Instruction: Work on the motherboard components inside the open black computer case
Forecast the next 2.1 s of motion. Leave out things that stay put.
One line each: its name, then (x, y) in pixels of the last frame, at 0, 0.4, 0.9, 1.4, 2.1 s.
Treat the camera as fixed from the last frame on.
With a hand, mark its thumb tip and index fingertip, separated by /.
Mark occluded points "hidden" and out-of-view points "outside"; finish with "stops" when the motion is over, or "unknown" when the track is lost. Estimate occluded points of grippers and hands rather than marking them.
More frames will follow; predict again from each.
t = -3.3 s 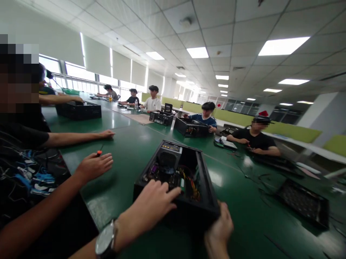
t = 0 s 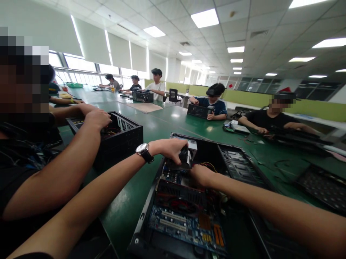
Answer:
black computer case with red graphics card: (203, 201) (203, 201) (220, 217) (203, 192) (161, 140)
square black CPU cooler fan: (185, 156) (185, 174) (196, 188) (196, 188) hidden
left hand: (179, 165)/(186, 150) (185, 186)/(194, 168) outside/(246, 219) (195, 247)/(215, 221) (148, 142)/(152, 137)
right hand: (192, 182)/(192, 177) (226, 165)/(220, 159) unknown

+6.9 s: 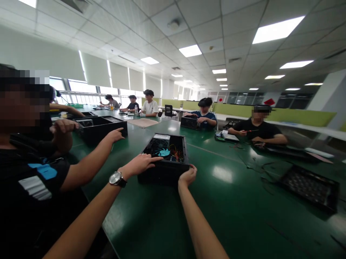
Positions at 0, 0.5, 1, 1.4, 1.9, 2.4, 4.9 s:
black computer case with teal fan: (165, 158) (129, 153) stops
open black computer case: (190, 122) (190, 122) (190, 122) (190, 122) (208, 167) (198, 232) (192, 199)
round CPU cooler fan with bluish blades: hidden hidden hidden hidden hidden (187, 206) (177, 179)
small square CPU chip: hidden (207, 189) (232, 235) (237, 232) (247, 233) (266, 234) hidden
left hand: (154, 164)/(162, 157) (174, 182)/(186, 177) (200, 201)/(207, 200) (201, 164)/(204, 156) (209, 170)/(198, 173) (183, 216)/(203, 200) (172, 229)/(187, 207)
right hand: (188, 164)/(190, 165) (210, 181)/(205, 182) (234, 226)/(225, 222) (232, 231)/(226, 216) (289, 228)/(279, 219) (256, 250)/(248, 212) (225, 220)/(230, 213)

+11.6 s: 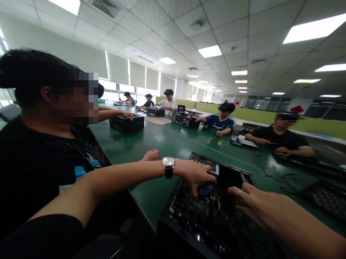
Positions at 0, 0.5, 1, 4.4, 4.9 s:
open black computer case: (211, 212) (203, 195) (197, 180) (143, 141) (143, 141)
round CPU cooler fan with red label: (205, 189) (201, 197) (190, 166) hidden hidden
left hand: (195, 197)/(215, 185) (207, 222)/(223, 200) (189, 200)/(207, 196) (221, 217)/(222, 208) (223, 217)/(223, 209)

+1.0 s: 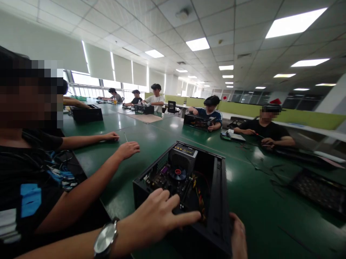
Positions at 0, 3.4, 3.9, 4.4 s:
open black computer case: (187, 191) (123, 145) stops
left hand: (177, 218)/(199, 212) (215, 224)/(216, 214) (217, 225)/(217, 215) (208, 203)/(214, 200)

